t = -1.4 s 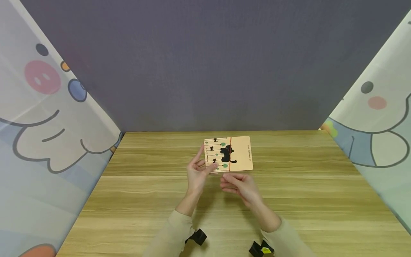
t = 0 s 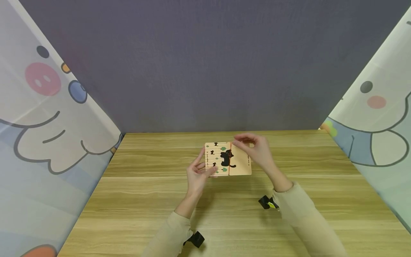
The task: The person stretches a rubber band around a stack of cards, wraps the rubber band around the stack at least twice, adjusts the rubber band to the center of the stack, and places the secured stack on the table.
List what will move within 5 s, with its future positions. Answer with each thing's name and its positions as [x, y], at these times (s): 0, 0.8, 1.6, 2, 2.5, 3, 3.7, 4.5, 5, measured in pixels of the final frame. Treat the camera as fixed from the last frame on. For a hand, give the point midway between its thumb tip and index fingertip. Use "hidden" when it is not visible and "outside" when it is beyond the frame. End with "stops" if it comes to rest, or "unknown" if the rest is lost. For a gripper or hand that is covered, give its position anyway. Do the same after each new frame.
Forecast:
right hand: [235, 142] [234, 146] [232, 145] [242, 139] [253, 145] [250, 155] [245, 154] [241, 157] [240, 160]

